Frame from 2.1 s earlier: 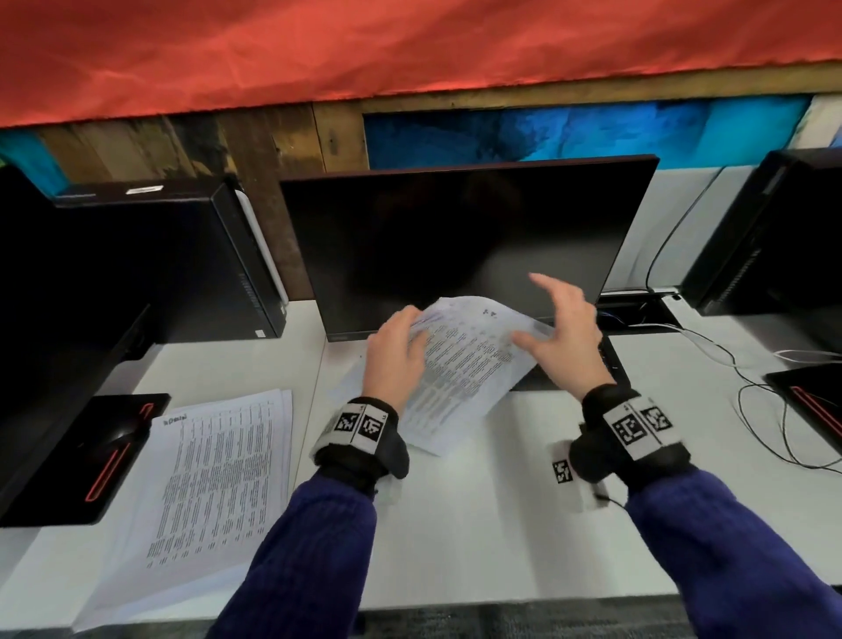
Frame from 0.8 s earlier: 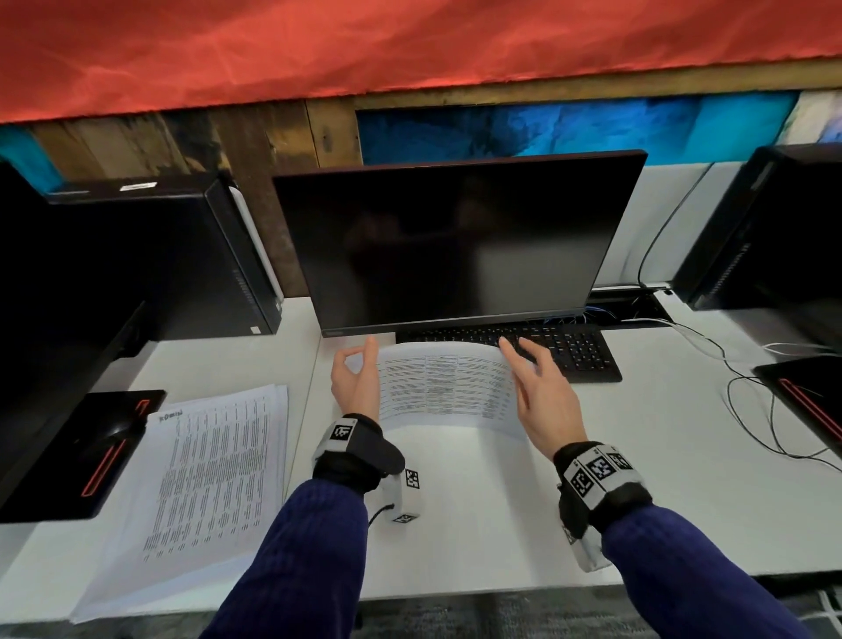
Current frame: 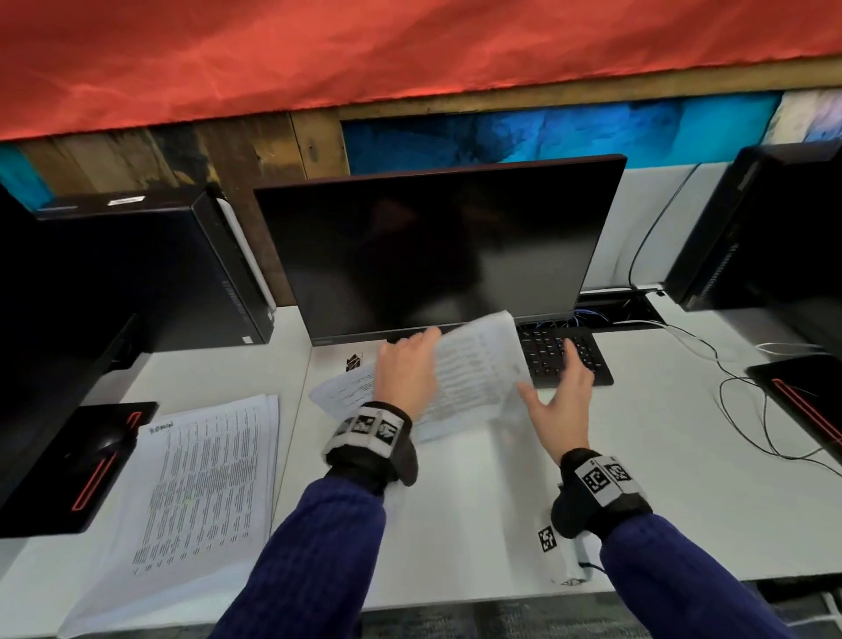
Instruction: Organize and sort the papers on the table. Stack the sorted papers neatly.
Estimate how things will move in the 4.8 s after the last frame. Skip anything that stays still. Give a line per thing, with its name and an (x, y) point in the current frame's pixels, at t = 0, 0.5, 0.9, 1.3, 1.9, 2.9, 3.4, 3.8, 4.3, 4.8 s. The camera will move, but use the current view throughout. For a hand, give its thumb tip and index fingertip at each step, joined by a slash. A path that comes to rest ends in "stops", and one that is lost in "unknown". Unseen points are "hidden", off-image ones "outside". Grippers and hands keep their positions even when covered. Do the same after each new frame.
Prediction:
stack of printed papers headed I.T.: (434, 382) (439, 359) (441, 386) (396, 398) (201, 488) (347, 478) (340, 484) (362, 507) (382, 398) (385, 399)
left hand: (424, 354)/(440, 341) (392, 366)/(377, 347) (399, 417)/(390, 408) (350, 433)/(327, 416) (140, 516)/(107, 515) (309, 484)/(258, 491) (299, 482)/(254, 489) (312, 493)/(281, 483) (340, 393)/(309, 363) (345, 377)/(325, 350)
right hand: (521, 385)/(562, 344) (484, 377)/(483, 354) (483, 429)/(478, 401) (454, 429)/(455, 409) (256, 505)/(273, 486) (390, 457)/(395, 469) (368, 472)/(387, 463) (397, 487)/(403, 470) (420, 402)/(427, 357) (422, 387)/(433, 351)

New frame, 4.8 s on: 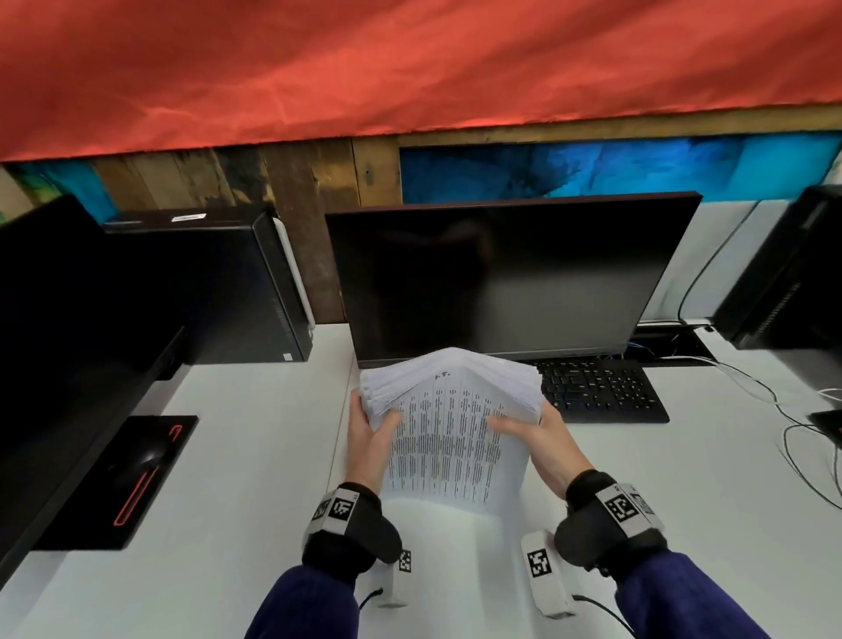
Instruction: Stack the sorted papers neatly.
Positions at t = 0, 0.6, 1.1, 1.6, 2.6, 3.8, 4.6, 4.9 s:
stack of printed papers headed I.T.: (447, 432) (458, 429) (450, 425) (452, 429) (479, 417) (465, 436) (465, 435) (473, 435)
left hand: (409, 408)/(388, 378) (422, 408)/(405, 389) (423, 421)/(404, 392) (422, 418)/(413, 399) (399, 407)/(389, 394) (395, 401)/(386, 396) (390, 384)/(396, 396) (450, 405)/(406, 403)
right hand: (487, 422)/(495, 384) (492, 413)/(494, 390) (515, 393)/(511, 348) (515, 391)/(501, 362) (540, 396)/(537, 377) (534, 418)/(545, 373) (551, 428)/(534, 383) (554, 423)/(536, 391)

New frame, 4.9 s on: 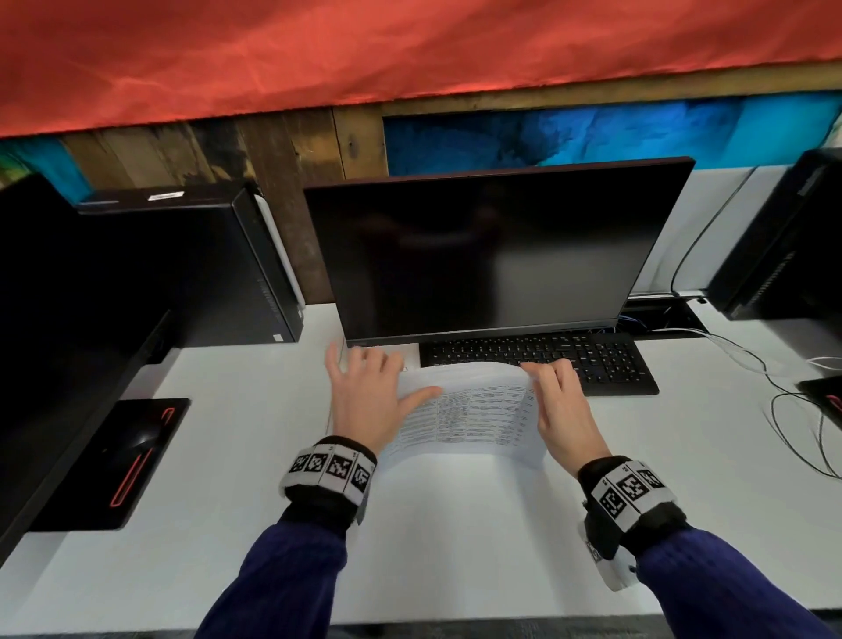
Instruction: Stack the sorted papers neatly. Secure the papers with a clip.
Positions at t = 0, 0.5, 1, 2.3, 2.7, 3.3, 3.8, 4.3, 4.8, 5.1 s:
stack of printed papers headed I.T.: (460, 411) (471, 414) (468, 415) (394, 492) (388, 485) stops
black binder clip: (385, 366) (385, 366) (385, 366) (385, 366) (385, 366) (385, 362) (368, 406) stops
left hand: (436, 382)/(393, 381) (516, 402)/(495, 371) (513, 397)/(492, 379) (354, 404)/(356, 416) (353, 402)/(350, 409) stops
right hand: (541, 397)/(524, 366) (531, 392)/(544, 350) (515, 431)/(515, 409) (430, 420)/(441, 422) (419, 377)/(435, 376) (391, 352)/(394, 359) (360, 387)/(371, 399) (356, 384)/(372, 389) (355, 394)/(369, 390) (352, 390)/(369, 389)

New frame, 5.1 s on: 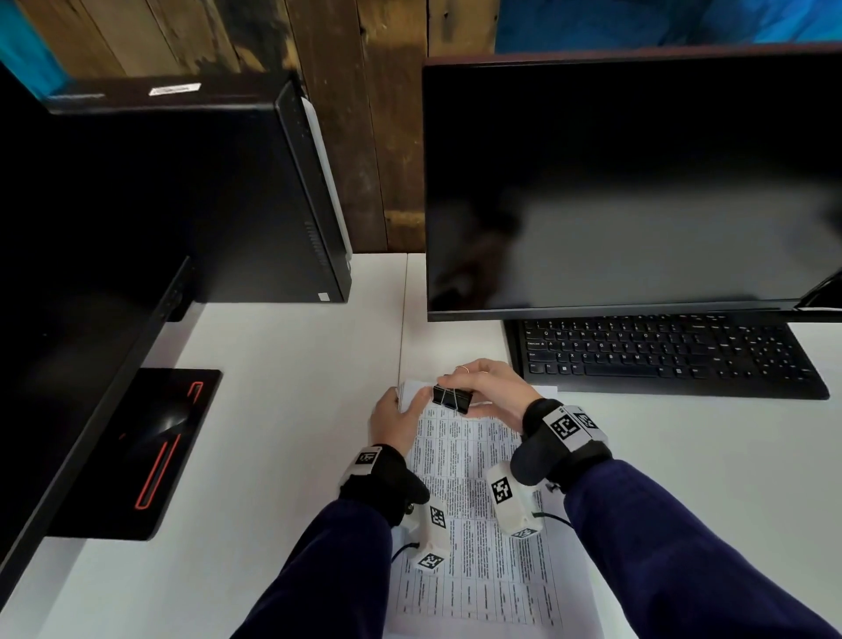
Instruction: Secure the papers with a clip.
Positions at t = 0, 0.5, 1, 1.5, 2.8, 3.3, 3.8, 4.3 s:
black binder clip: (453, 398) (449, 398) (453, 399) (429, 364) (421, 391) (430, 386) (437, 384) (425, 391)
left hand: (427, 387)/(421, 395) (425, 389)/(420, 398) (423, 386)/(420, 396) (424, 388)/(423, 394) (408, 387)/(403, 403) (415, 382)/(411, 392) (420, 376)/(418, 384) (410, 458)/(382, 454)
right hand: (437, 381)/(451, 375) (431, 381)/(452, 374) (449, 376)/(453, 378) (441, 342)/(437, 344) (418, 379)/(414, 386) (421, 442)/(421, 362) (416, 424)/(428, 387) (538, 513)/(563, 493)

